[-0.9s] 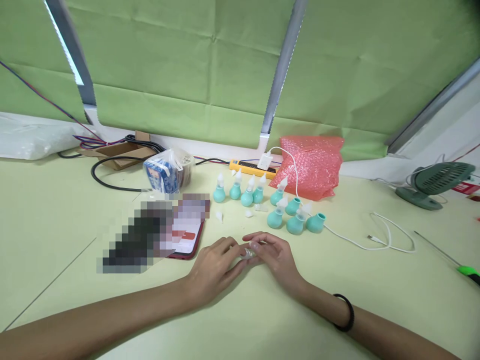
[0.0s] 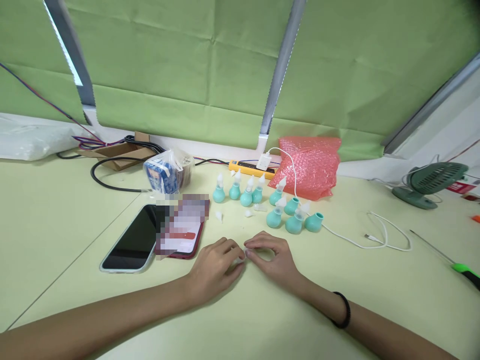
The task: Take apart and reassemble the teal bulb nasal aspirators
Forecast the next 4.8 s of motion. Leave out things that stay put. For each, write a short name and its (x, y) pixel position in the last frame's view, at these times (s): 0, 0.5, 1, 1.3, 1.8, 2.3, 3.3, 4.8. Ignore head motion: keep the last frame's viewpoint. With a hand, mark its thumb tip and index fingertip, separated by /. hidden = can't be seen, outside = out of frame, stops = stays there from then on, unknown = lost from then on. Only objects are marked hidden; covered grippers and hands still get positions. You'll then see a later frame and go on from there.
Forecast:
left hand: (241, 262)/(243, 262) (241, 259)/(246, 250) (243, 259)/(249, 254) stops

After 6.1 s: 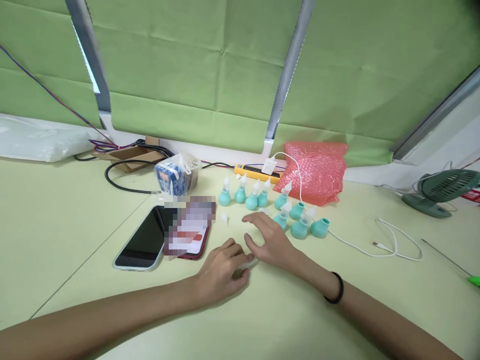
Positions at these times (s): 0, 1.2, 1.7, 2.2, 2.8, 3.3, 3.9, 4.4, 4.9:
teal rubber bulb: (297, 211) hidden (253, 259) (250, 263) (242, 256) (238, 259) (240, 263) (244, 267) (237, 268)
clear plastic aspirator chamber: (247, 263) (242, 258) (245, 254) (253, 255) (257, 250) (259, 252) (258, 258) stops
left hand: (243, 268)/(254, 263) (239, 262)/(248, 251) (244, 261)/(249, 251) (256, 276)/(255, 239) (240, 266)/(256, 237) (248, 262)/(253, 252) (255, 270)/(252, 263) (257, 271)/(252, 264) (252, 270)/(253, 260)

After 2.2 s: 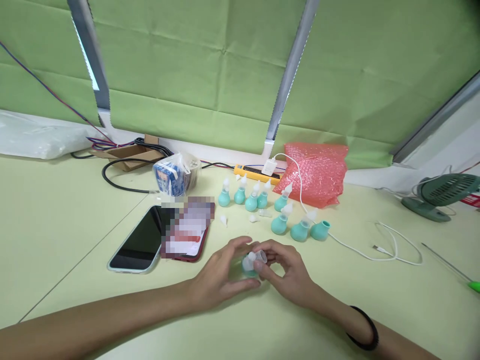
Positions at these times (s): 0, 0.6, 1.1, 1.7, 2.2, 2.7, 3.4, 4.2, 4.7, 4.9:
teal rubber bulb: (251, 268) (242, 259) (238, 263) (240, 267) (243, 271) (237, 273) (234, 266) (237, 273) (235, 271) (240, 242)
clear plastic aspirator chamber: (254, 260) (258, 254) (260, 257) (258, 262) (258, 266) (255, 264) (252, 259) (254, 265) (252, 261) (253, 229)
white silicone nozzle tip: (223, 219) (223, 219) (223, 219) (223, 219) (223, 219) (223, 219) (276, 259) (264, 264) (264, 259) (261, 221)
left hand: (257, 282)/(256, 243) (240, 271)/(257, 240) (248, 267)/(254, 256) (256, 275)/(252, 267) (258, 276)/(252, 268) (252, 276)/(253, 265) (251, 269)/(252, 258) (254, 272)/(256, 264) (252, 269)/(253, 258) (242, 254)/(243, 228)
right hand: (254, 264)/(252, 259) (261, 260)/(258, 252) (264, 265)/(259, 258) (264, 272)/(256, 261) (257, 270)/(254, 272) (235, 220)/(234, 215) (277, 262)/(266, 251) (270, 271)/(266, 273) (264, 264)/(259, 260) (258, 217)/(257, 222)

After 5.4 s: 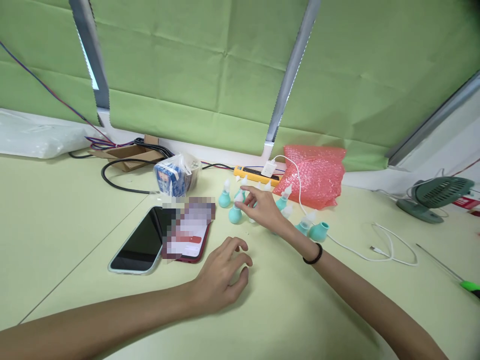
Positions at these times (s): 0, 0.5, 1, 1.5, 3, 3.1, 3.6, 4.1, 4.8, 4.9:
clear plastic aspirator chamber: (268, 214) (268, 214) (268, 214) hidden (256, 256) (256, 256) (253, 253) (251, 255) stops
left hand: (243, 268)/(252, 268) (244, 255)/(246, 249) (247, 250)/(248, 251) (243, 256)/(248, 254) (253, 255)/(257, 252) (252, 255)/(258, 252) (246, 258)/(259, 248) (243, 260)/(258, 250) (246, 263)/(258, 258) (247, 263)/(260, 258)
right hand: (239, 203)/(239, 191) (248, 238)/(246, 243) (251, 238)/(244, 245) (265, 217)/(261, 219) (258, 262)/(255, 253) (258, 261)/(254, 255) (259, 261)/(255, 251) stops

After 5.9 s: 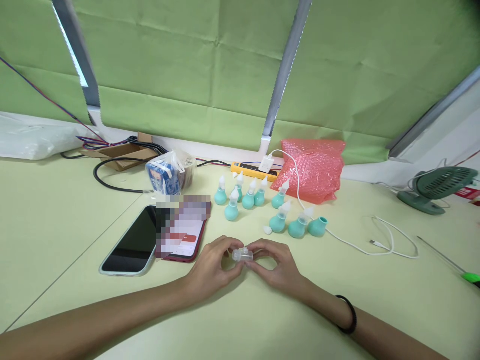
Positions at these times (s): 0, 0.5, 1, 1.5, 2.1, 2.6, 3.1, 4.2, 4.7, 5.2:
teal rubber bulb: (317, 227) (317, 227) (317, 227) (317, 227) (317, 227) (317, 227) (329, 260) (242, 272) (239, 272) (235, 275)
clear plastic aspirator chamber: (243, 255) (242, 256) (243, 259) (244, 259) (243, 263) (240, 262) (241, 248) (254, 262) (257, 267) (254, 269)
left hand: (242, 262)/(245, 251) (243, 262)/(248, 252) (243, 267)/(250, 258) (243, 261)/(251, 259) (240, 267)/(245, 266) (237, 266)/(240, 262) (242, 255)/(247, 241) (252, 281)/(252, 266) (252, 280)/(249, 273) (249, 280)/(248, 270)
right hand: (250, 263)/(247, 252) (250, 264)/(246, 256) (250, 268)/(247, 255) (249, 264)/(245, 257) (257, 260)/(252, 249) (334, 204)/(337, 193) (334, 271)/(329, 258) (261, 270)/(256, 262) (267, 276)/(256, 270) (259, 276)/(252, 277)

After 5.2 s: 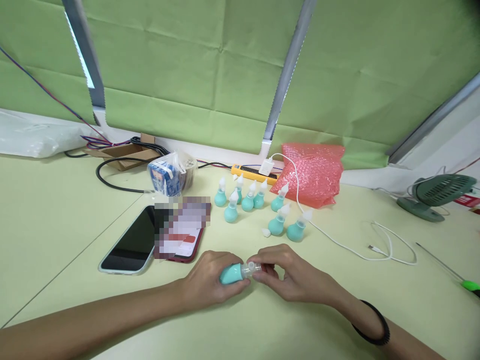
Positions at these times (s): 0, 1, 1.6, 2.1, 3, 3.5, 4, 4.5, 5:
teal rubber bulb: (232, 274) (231, 270) (230, 273) (229, 266) (230, 270) (231, 267) (249, 214) (253, 214) (253, 214)
clear plastic aspirator chamber: (251, 269) (246, 262) (248, 266) (246, 256) (244, 261) (248, 257) (252, 204) stops
white silicone nozzle tip: (266, 232) (267, 232) (267, 241) (257, 251) (256, 257) (260, 251) (254, 197) stops
teal nasal aspirator with white tip: (277, 224) (277, 224) (276, 217) (272, 210) stops
teal nasal aspirator with white tip: (297, 229) (297, 229) (297, 229) (297, 229) (297, 229) (297, 229) (297, 229) (297, 229) (298, 213)
left hand: (246, 279)/(245, 270) (244, 271)/(240, 272) (242, 274)/(241, 271) (242, 265)/(240, 266) (244, 267)/(239, 268) (244, 268)/(247, 244) (234, 267)/(247, 251) (236, 269)/(249, 260) (239, 270)/(250, 265)
right hand: (255, 275)/(249, 277) (265, 239)/(259, 234) (270, 244)/(269, 242) (258, 254)/(255, 250) (256, 262)/(254, 260) (257, 256)/(256, 247) (253, 199)/(254, 197) (296, 208)/(296, 190) (299, 206)/(292, 200)

